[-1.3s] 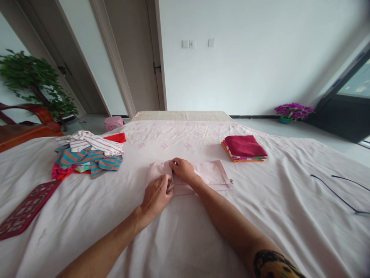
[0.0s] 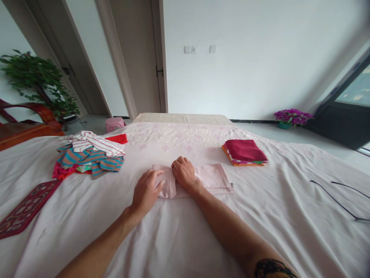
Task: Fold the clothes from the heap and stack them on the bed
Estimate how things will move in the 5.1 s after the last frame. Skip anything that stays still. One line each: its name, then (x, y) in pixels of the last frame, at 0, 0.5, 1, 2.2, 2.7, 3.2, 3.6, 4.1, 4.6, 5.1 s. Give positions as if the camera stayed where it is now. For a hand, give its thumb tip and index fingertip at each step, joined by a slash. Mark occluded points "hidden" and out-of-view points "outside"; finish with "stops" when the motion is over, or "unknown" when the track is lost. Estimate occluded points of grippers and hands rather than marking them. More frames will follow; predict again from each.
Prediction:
pale pink garment: (192, 181) (191, 181) (195, 179) (197, 176) (200, 177) (204, 179) stops
left hand: (162, 182)/(163, 176) (161, 181)/(159, 176) (187, 175)/(181, 162) (185, 186)/(195, 175) (193, 190)/(200, 179) (205, 184)/(205, 169) (187, 199)/(191, 188) (189, 196)/(191, 193) (182, 194)/(188, 197) (200, 180)/(202, 169)
right hand: (174, 168)/(173, 168) (172, 175)/(172, 178) unknown

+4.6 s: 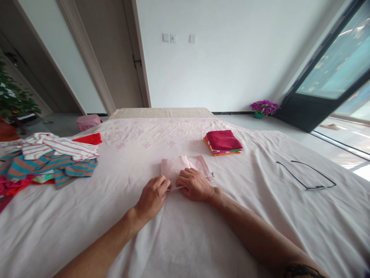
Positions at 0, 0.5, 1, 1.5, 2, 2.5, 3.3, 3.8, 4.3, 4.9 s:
pale pink garment: (180, 171) (183, 172) (186, 173) (186, 171) (187, 170) (182, 173) (171, 174) (185, 175) (196, 172) (188, 179)
left hand: (162, 190)/(169, 192) (180, 173)/(181, 163) (182, 177)/(181, 163) (186, 175)/(181, 159) (190, 175)/(188, 163) (175, 172)/(167, 160) (162, 169)/(163, 162) (186, 159)/(181, 150) (194, 171)/(190, 158) (179, 168)/(180, 156)
right hand: (185, 187)/(179, 187) (183, 174)/(179, 160) (190, 163)/(188, 159) (187, 162)/(187, 155) (191, 165)/(189, 156) (192, 163)/(190, 156) (189, 171)/(182, 169) (184, 165)/(179, 171) (196, 157)/(190, 163) (196, 164)/(194, 158)

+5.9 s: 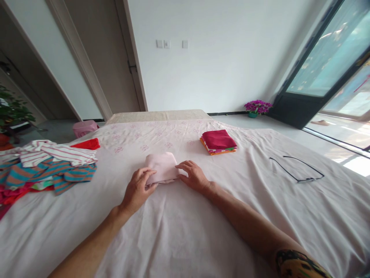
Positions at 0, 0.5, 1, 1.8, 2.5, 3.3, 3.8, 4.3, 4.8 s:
left hand: (153, 183)/(156, 172) (145, 184)/(151, 178) (145, 185)/(151, 182) (153, 166)/(157, 160) (154, 168)/(149, 156) (155, 167)/(146, 156) unknown
right hand: (178, 176)/(175, 169) (166, 182)/(163, 175) (170, 177)/(165, 175) (168, 163)/(162, 154) (165, 171)/(160, 159) (175, 178)/(166, 166) (175, 178)/(167, 166) (180, 175)/(175, 156) (179, 168)/(165, 166)

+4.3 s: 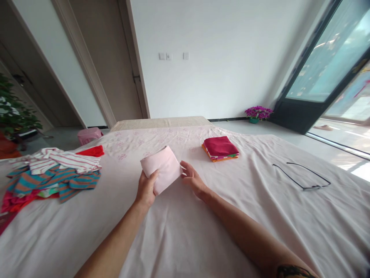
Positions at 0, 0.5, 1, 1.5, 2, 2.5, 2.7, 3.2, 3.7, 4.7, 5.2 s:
pale pink garment: (162, 168) (171, 171) (169, 170) (202, 140) (217, 141) (218, 141) (218, 141) (218, 142) (216, 142) stops
left hand: (160, 170)/(155, 163) (173, 181)/(162, 167) (155, 170)/(161, 166) (169, 176)/(172, 173) (170, 177)/(173, 177) stops
right hand: (183, 182)/(178, 163) (182, 175)/(168, 173) (178, 174)/(170, 171) (208, 142)/(207, 140) (221, 142)/(223, 142) (221, 146)/(223, 145) (220, 150)/(222, 148) (226, 151)/(225, 150) (222, 149)/(217, 143) (217, 151)/(212, 145) (217, 149)/(213, 145)

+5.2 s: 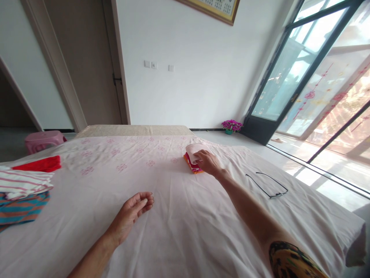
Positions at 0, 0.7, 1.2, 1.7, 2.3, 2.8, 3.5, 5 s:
right hand: (198, 160)/(194, 156) (205, 148)/(201, 144) (196, 149)/(194, 145) (199, 152)/(197, 147) (213, 164)/(206, 158) (212, 160)/(207, 157) stops

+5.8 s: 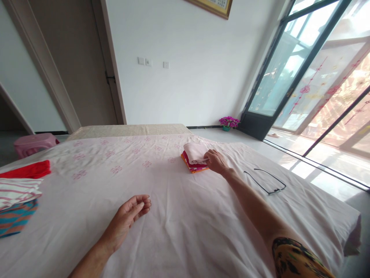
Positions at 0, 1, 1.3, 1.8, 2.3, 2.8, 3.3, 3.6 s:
right hand: (210, 160)/(205, 159) (208, 160)/(205, 158) (212, 159)/(208, 156) (197, 149)/(196, 141) (194, 154)/(191, 151) (203, 143)/(201, 139) (211, 167)/(207, 164) (205, 167)/(205, 160)

